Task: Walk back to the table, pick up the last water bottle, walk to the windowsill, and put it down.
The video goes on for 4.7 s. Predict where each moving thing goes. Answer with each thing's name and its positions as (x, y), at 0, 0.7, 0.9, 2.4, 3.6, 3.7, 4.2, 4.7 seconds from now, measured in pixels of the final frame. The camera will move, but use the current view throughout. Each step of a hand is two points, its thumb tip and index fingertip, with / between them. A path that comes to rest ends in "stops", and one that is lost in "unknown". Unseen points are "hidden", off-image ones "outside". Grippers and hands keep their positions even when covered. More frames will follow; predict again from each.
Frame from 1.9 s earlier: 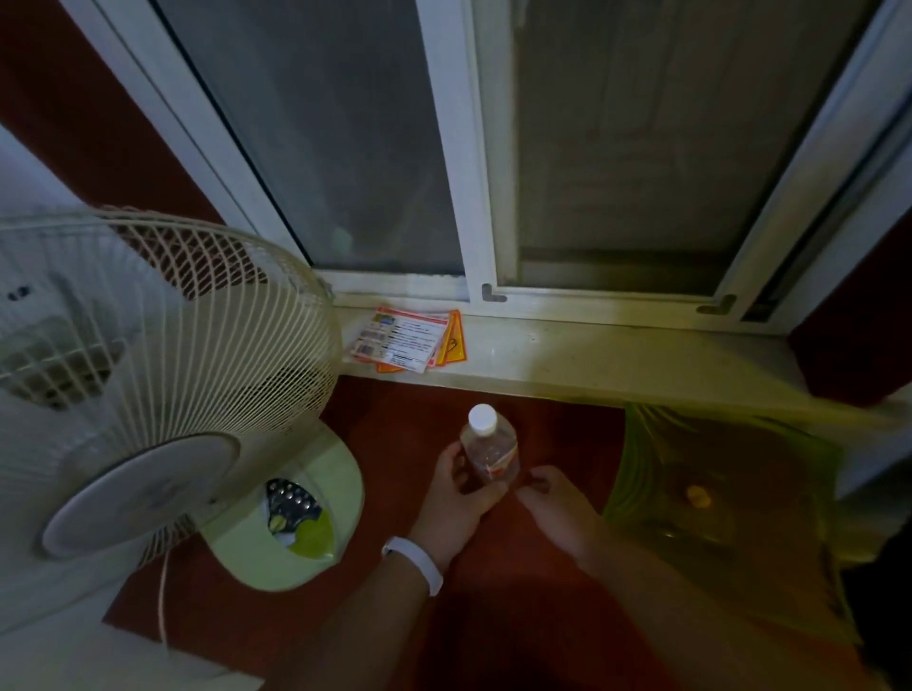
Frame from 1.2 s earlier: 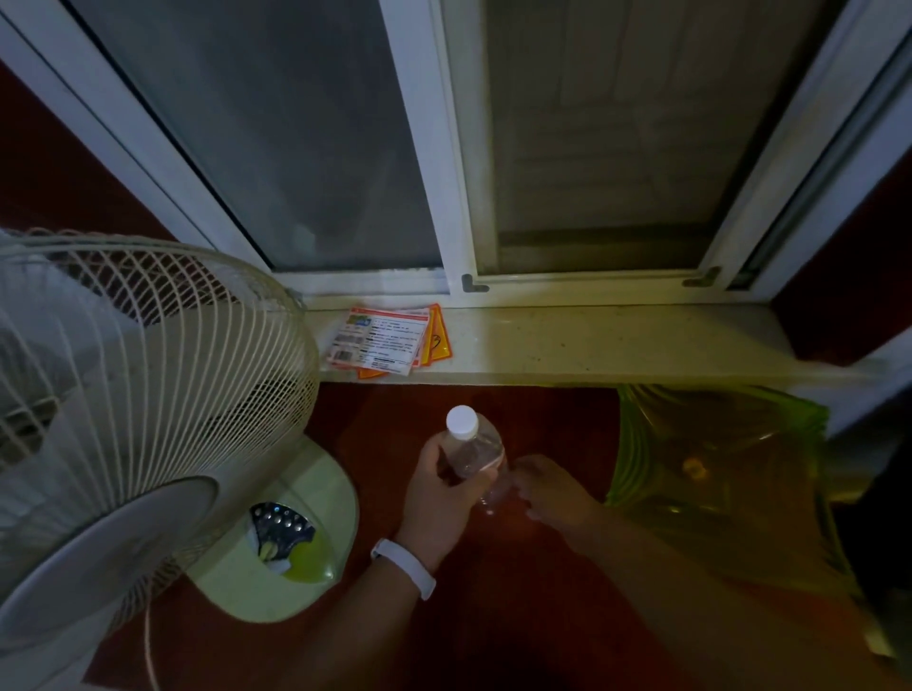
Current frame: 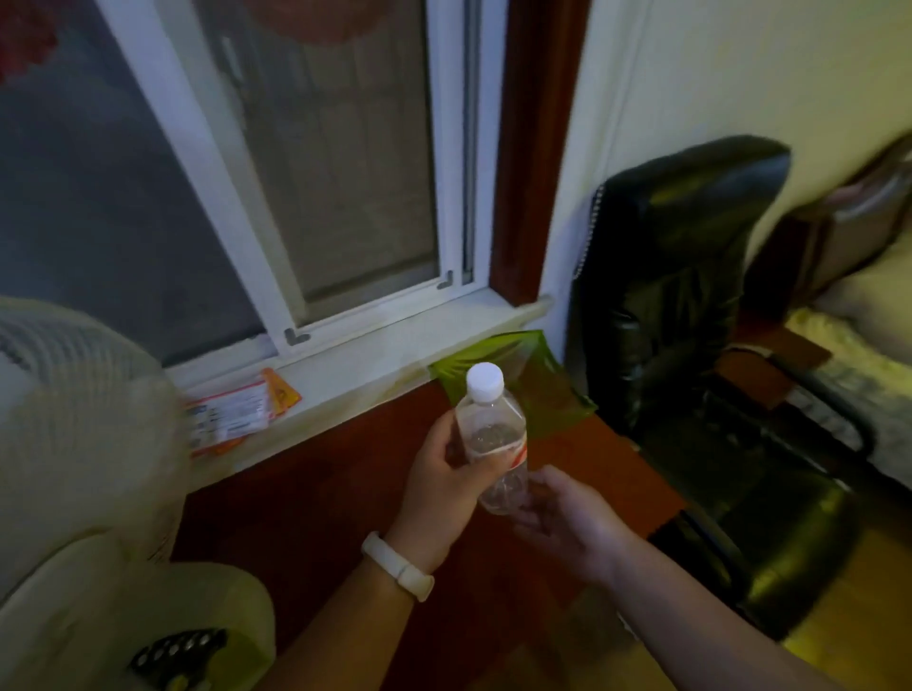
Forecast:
clear plastic water bottle with white cap and red label: (493, 439) outside outside outside hidden hidden hidden hidden
left hand: (510, 457)/(486, 408) outside outside outside unknown
right hand: (525, 479)/(511, 482) outside outside outside unknown

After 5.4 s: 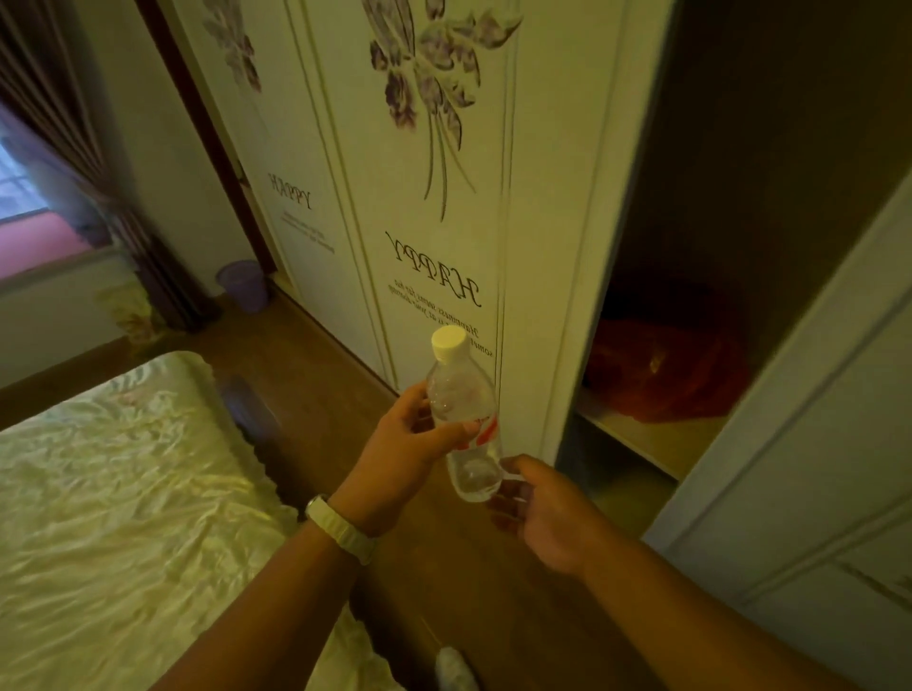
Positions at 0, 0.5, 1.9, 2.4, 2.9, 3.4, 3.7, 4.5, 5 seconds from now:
clear plastic water bottle with white cap and red label: (465, 415) (357, 304) (203, 219) (133, 193) (113, 177) (105, 147) (88, 151) outside outside
left hand: (471, 428)/(458, 384) (366, 307)/(352, 281) (207, 215)/(197, 212) (138, 190)/(128, 185) (115, 174)/(106, 170) (108, 143)/(99, 144) (90, 147)/(82, 150) outside outside
right hand: (500, 465)/(490, 466) (400, 350)/(392, 355) (239, 246)/(233, 257) (170, 219)/(168, 229) (144, 199)/(144, 209) (135, 175)/(135, 185) (118, 177)/(119, 186) (27, 174)/(28, 179) outside

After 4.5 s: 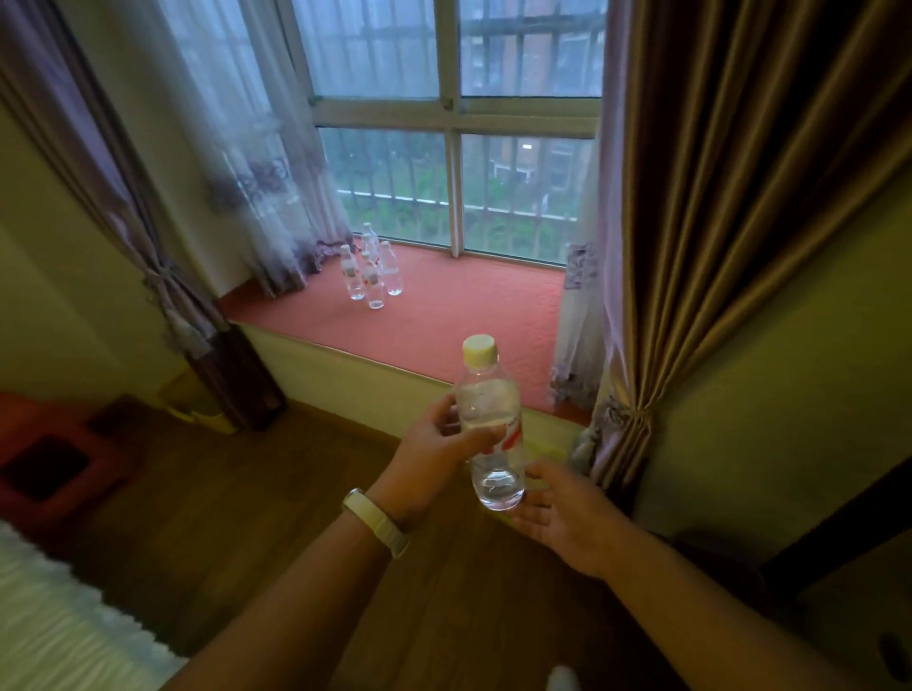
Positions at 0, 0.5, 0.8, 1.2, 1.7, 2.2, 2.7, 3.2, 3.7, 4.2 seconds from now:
clear plastic water bottle with white cap and red label: (490, 423) (438, 306) (409, 269) (362, 270) (293, 235) (287, 228) (298, 223) (311, 237) (321, 259) (329, 279)
left hand: (495, 435)/(487, 397) (447, 307)/(434, 291) (420, 268)/(403, 256) (370, 270)/(360, 260) (297, 235)/(292, 226) (291, 227)/(288, 224) (302, 224)/(297, 221) (312, 240)/(312, 235) (322, 262)/(324, 257) (326, 284)/(331, 276)
right hand: (519, 474)/(513, 473) (457, 349)/(452, 360) (430, 311)/(423, 323) (387, 305)/(383, 317) (321, 268)/(321, 278) (313, 260)/(312, 270) (317, 250)/(314, 256) (327, 259)/(325, 262) (336, 289)/(336, 289) (340, 297)/(341, 302)

